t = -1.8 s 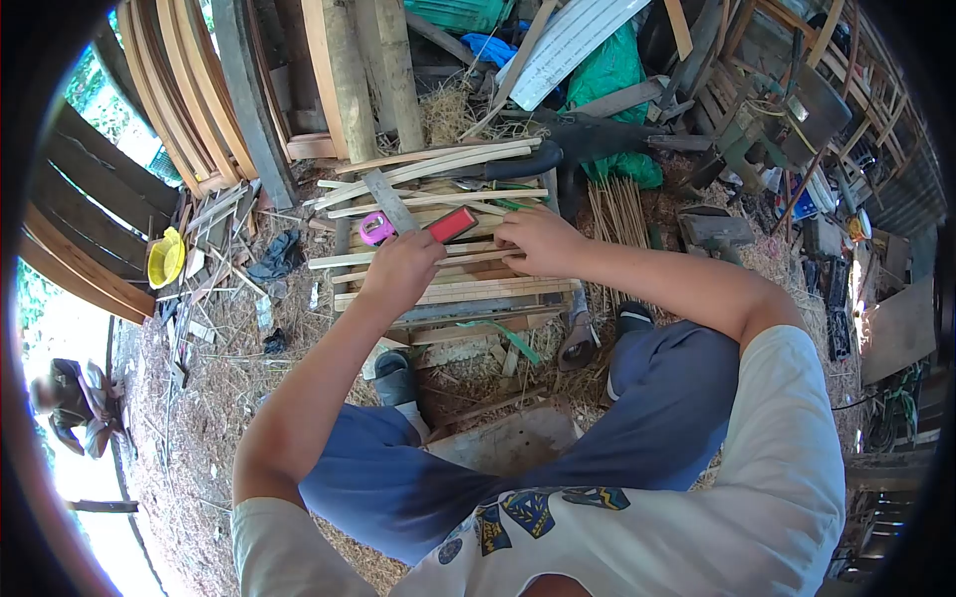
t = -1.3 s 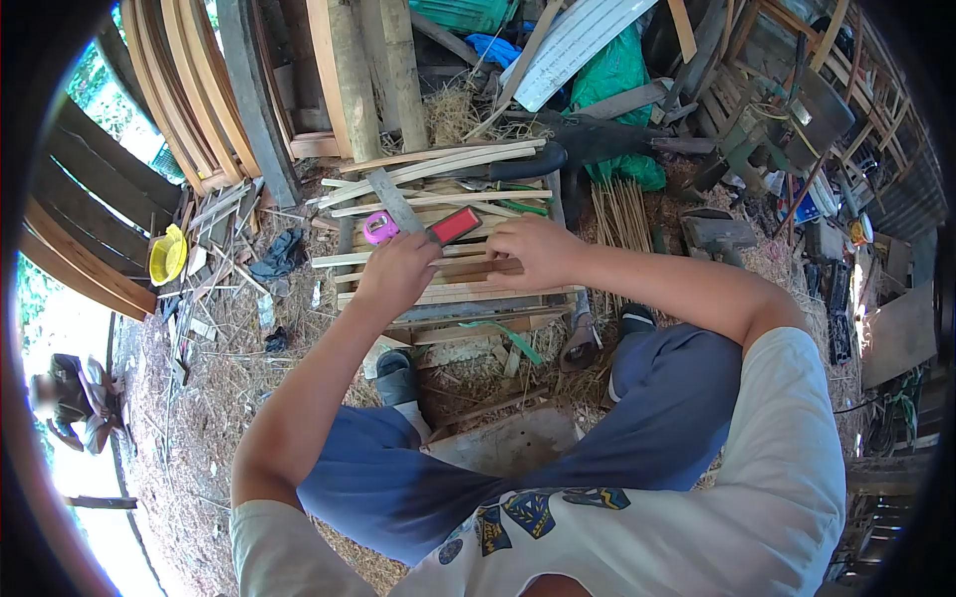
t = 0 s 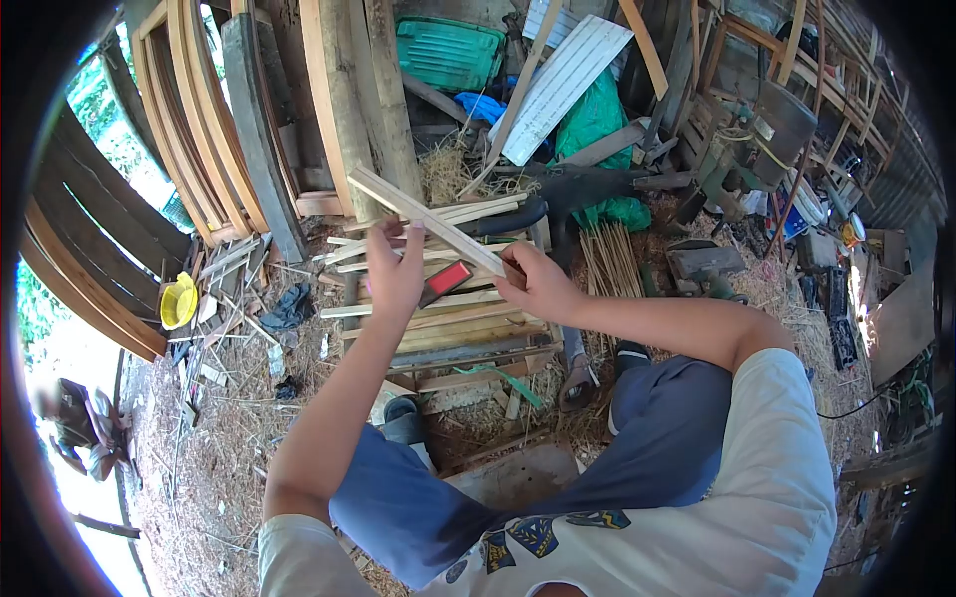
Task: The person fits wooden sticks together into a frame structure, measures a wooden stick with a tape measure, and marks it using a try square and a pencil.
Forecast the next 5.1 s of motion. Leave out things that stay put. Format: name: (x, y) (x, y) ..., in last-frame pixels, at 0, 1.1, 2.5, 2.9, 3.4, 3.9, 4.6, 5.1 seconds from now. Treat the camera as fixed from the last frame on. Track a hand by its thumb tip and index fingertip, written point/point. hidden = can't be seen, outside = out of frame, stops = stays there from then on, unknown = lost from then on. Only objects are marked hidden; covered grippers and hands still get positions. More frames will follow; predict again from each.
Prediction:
thin wooden stick: (433, 228) (480, 209) (475, 200) (444, 206) (410, 207) (357, 231) (334, 236) (310, 248)
thin wooden stick: (438, 224) (500, 208) (512, 202) (521, 207) (523, 209) (545, 201) (555, 191) (570, 191)
thin wooden stick: (436, 227) (489, 207) (504, 202) (515, 209) (517, 210) (563, 202) (550, 191) (575, 198)
left hand: (416, 223)/(401, 224) (490, 201)/(484, 186) (474, 201)/(472, 188) (446, 210)/(444, 197) (409, 207)/(409, 198) (352, 225)/(354, 220) (330, 234)/(333, 226) (306, 245)/(308, 238)
right hand: (498, 283)/(506, 264) (512, 288)/(516, 271) (520, 280)/(520, 266) (529, 288)/(526, 272) (541, 265)/(530, 257) (548, 241)/(543, 237) (547, 233)/(543, 225) (557, 262)/(547, 235)

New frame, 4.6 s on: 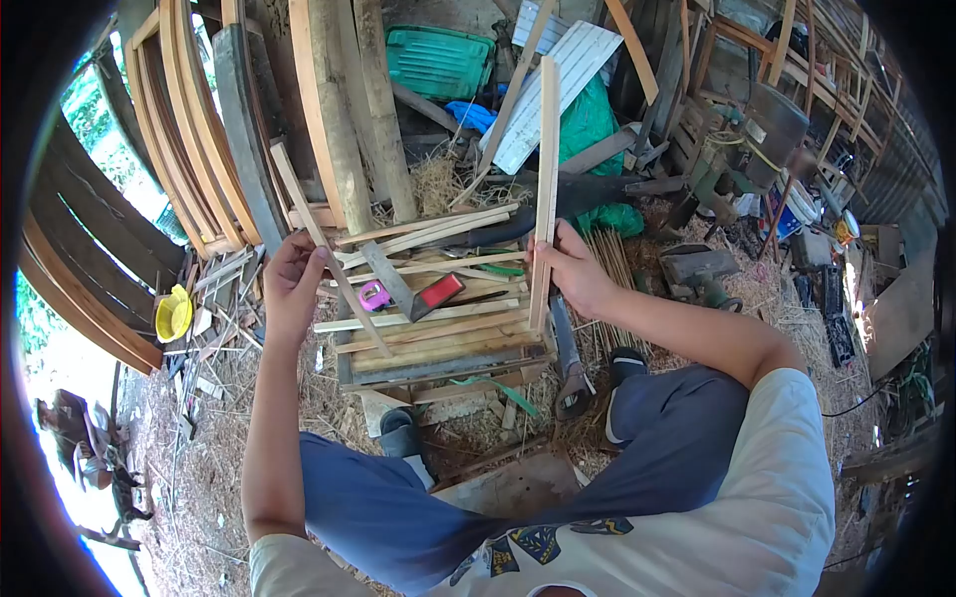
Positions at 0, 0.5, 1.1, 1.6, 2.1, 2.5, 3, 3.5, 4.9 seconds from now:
thin wooden stick: (324, 252) (301, 264) (283, 279) (279, 284) (274, 285) (275, 286) (275, 288) (272, 290) (281, 283)
thin wooden stick: (545, 201) (560, 202) (553, 223) (552, 227) (557, 227) stops
thin wooden stick: (541, 201) (566, 209) (558, 230) (557, 234) (560, 234) (566, 229) stops
left hand: (321, 250)/(323, 242) (296, 261)/(298, 255) (275, 277)/(278, 268) (271, 280)/(273, 271) (271, 281)/(275, 272) (273, 283)/(276, 267) (272, 284)/(275, 268) (271, 288)/(274, 270) (295, 249)/(293, 266)
right hand: (538, 244)/(534, 236) (548, 273)/(538, 246) (550, 298)/(538, 272) (547, 300)/(538, 278) (547, 302)/(536, 274) (553, 301)/(540, 271) (555, 296)/(543, 264) (556, 282)/(547, 257) (535, 229)/(541, 224)

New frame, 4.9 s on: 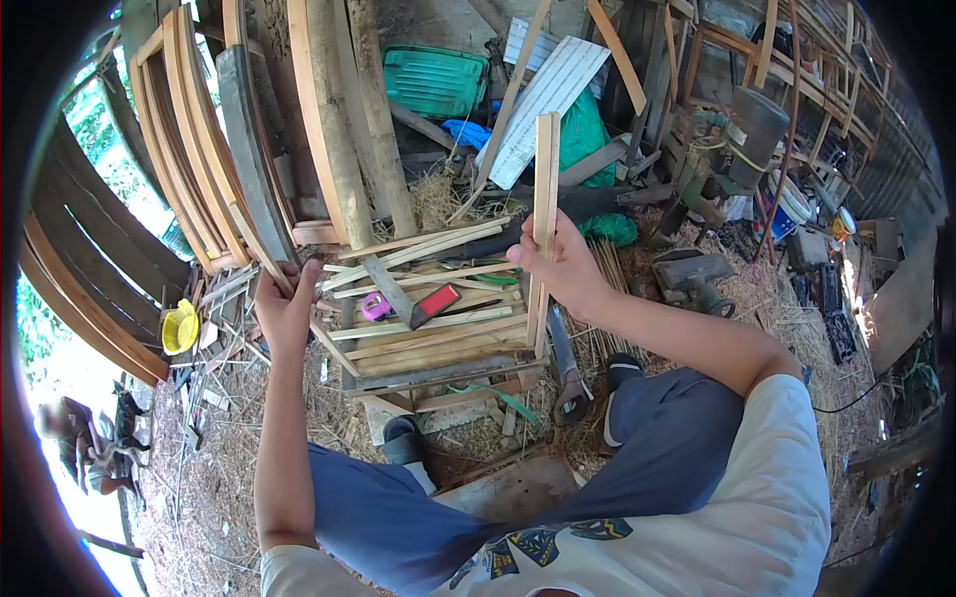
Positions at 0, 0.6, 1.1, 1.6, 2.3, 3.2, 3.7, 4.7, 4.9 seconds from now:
thin wooden stick: (550, 239) (553, 234) (547, 237) (558, 237) (567, 238) (569, 237) (568, 239) (560, 238) (560, 237)
left hand: (302, 259)/(301, 276) (278, 264)/(291, 264) (286, 269)/(295, 270) (297, 298)/(301, 284) (305, 299)/(310, 286) (300, 298)/(305, 286) (300, 302)/(303, 285) (326, 299)/(306, 289) (322, 298)/(304, 288)
right hand: (517, 238)/(523, 232) (553, 188)/(538, 187) (541, 183)/(537, 174) (527, 265)/(521, 244) (527, 257)/(522, 252) (531, 256)/(526, 249) (530, 261)/(527, 251) (513, 270)/(532, 260) (515, 269)/(533, 259)

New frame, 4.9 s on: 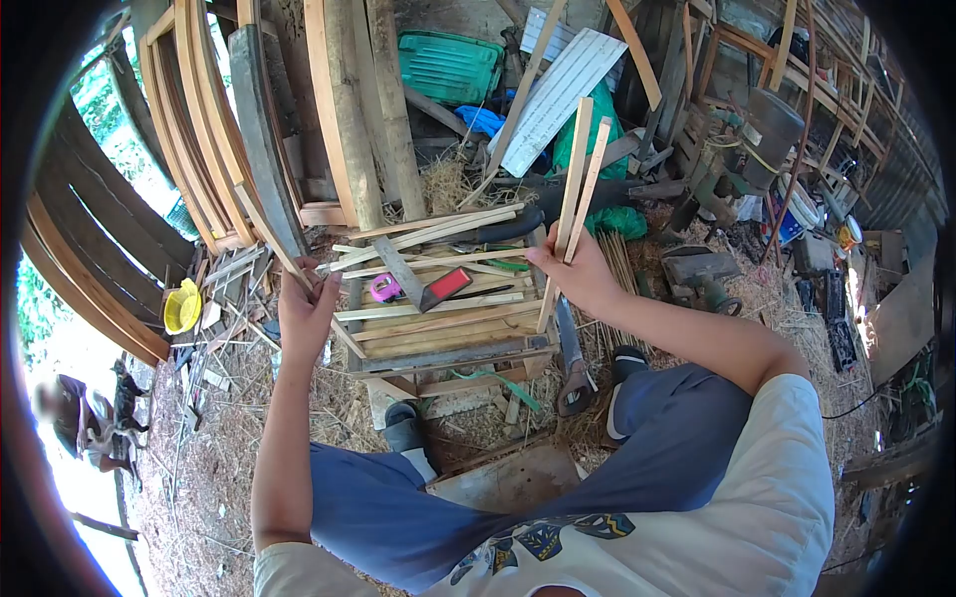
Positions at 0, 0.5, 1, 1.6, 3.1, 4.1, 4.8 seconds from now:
left hand: (334, 275)/(316, 265) (316, 261)/(316, 261) (315, 266)/(315, 263) (316, 275)/(316, 270) (310, 275)/(316, 273) (316, 274)/(320, 270) (320, 273)/(322, 269)
right hand: (532, 253)/(550, 245) (551, 217)/(549, 213) (550, 226)/(546, 221) (544, 245)/(538, 235) (545, 245)/(537, 243) (554, 256)/(539, 250) (553, 254)/(537, 245)

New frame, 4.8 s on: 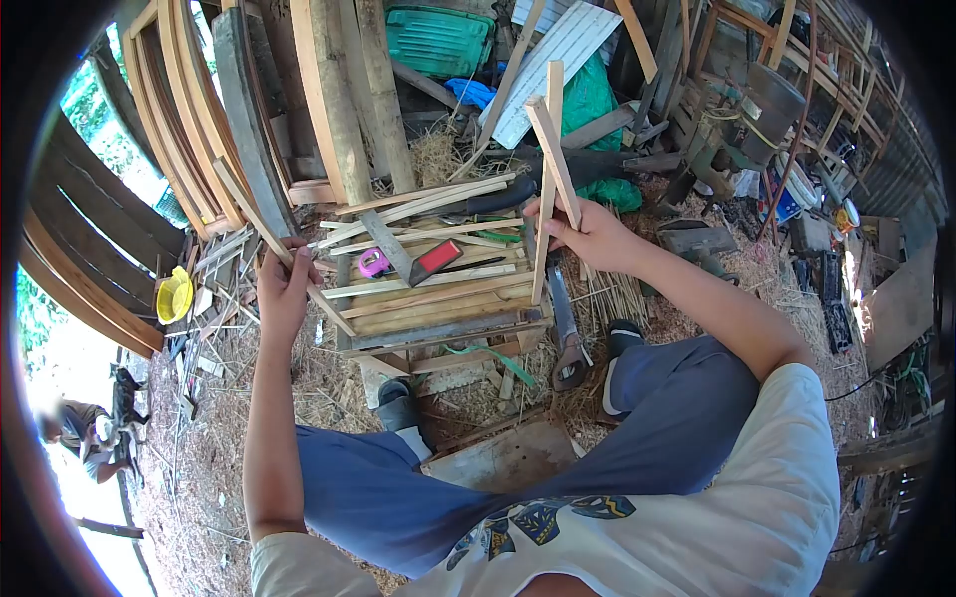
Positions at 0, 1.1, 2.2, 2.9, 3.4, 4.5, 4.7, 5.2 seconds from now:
thin wooden stick: (279, 251) (288, 246) (357, 216) (353, 217) (272, 247) (262, 267) stops
thin wooden stick: (548, 185) (533, 184) (535, 186) (552, 183) (577, 184) (565, 187) stops
thin wooden stick: (566, 190) (532, 226) (508, 247) (477, 242) (424, 244) (416, 229) stops
left hand: (304, 249)/(306, 245) (298, 254)/(312, 249) (376, 225)/(384, 223) (371, 219)/(375, 227) (285, 247)/(295, 237) (269, 260)/(275, 256) stops
right hand: (545, 223)/(528, 214) (531, 257)/(526, 253) (531, 251)/(528, 248) (541, 240)/(533, 243) (558, 228)/(549, 233) (550, 247)/(540, 241) (550, 246)/(539, 241) (552, 230)/(540, 217)

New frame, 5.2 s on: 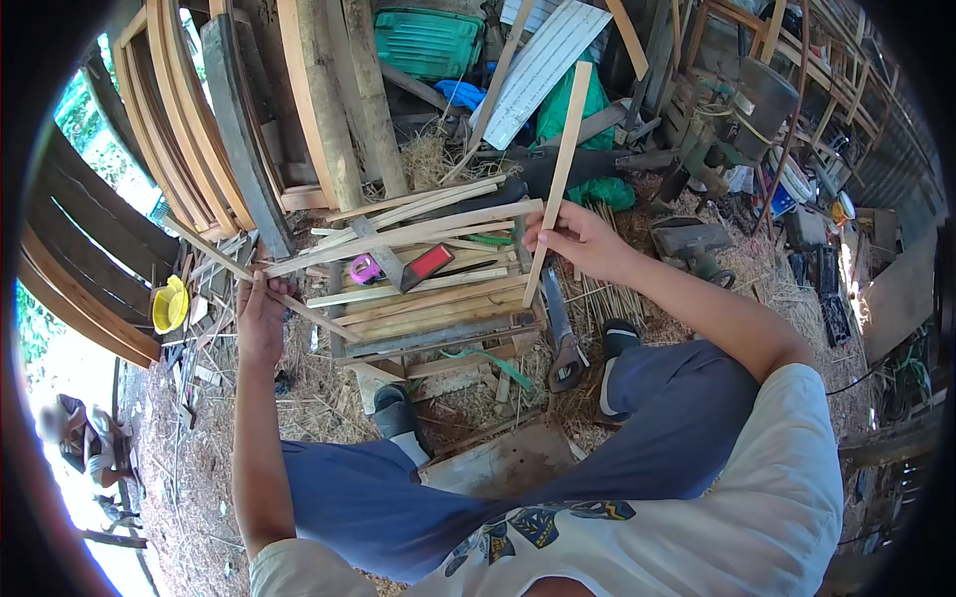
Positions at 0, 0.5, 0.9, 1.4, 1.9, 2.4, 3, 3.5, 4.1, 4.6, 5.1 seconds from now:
thin wooden stick: (252, 279) (254, 280) (255, 280) (259, 278) (260, 274) (268, 263) (273, 259) (271, 260) (269, 263) stops
thin wooden stick: (557, 188) (559, 190) (560, 191) (562, 193) (566, 192) (580, 189) (586, 190) (584, 191) (583, 191) (579, 191) (572, 188)
thin wooden stick: (402, 234) (403, 241) (405, 242) (409, 237) (407, 237) (418, 226) (424, 226) (423, 228) (421, 232) (418, 233) (411, 233)
left hand: (257, 272)/(264, 268) (258, 272)/(265, 270) (261, 269)/(267, 260) (267, 271)/(274, 260) (258, 272)/(276, 256) (274, 267)/(280, 243) (275, 268)/(286, 252) (274, 265)/(288, 265) (274, 268)/(286, 270) stops
right hand: (542, 233)/(530, 221) (542, 231)/(530, 212) (541, 231)/(532, 217) (545, 221)/(535, 215) (550, 214)/(541, 211) (567, 203)/(557, 199) (572, 202)/(560, 196) (571, 206)/(558, 200) (567, 213)/(553, 206) (561, 215)/(550, 211) (558, 215)/(544, 208)

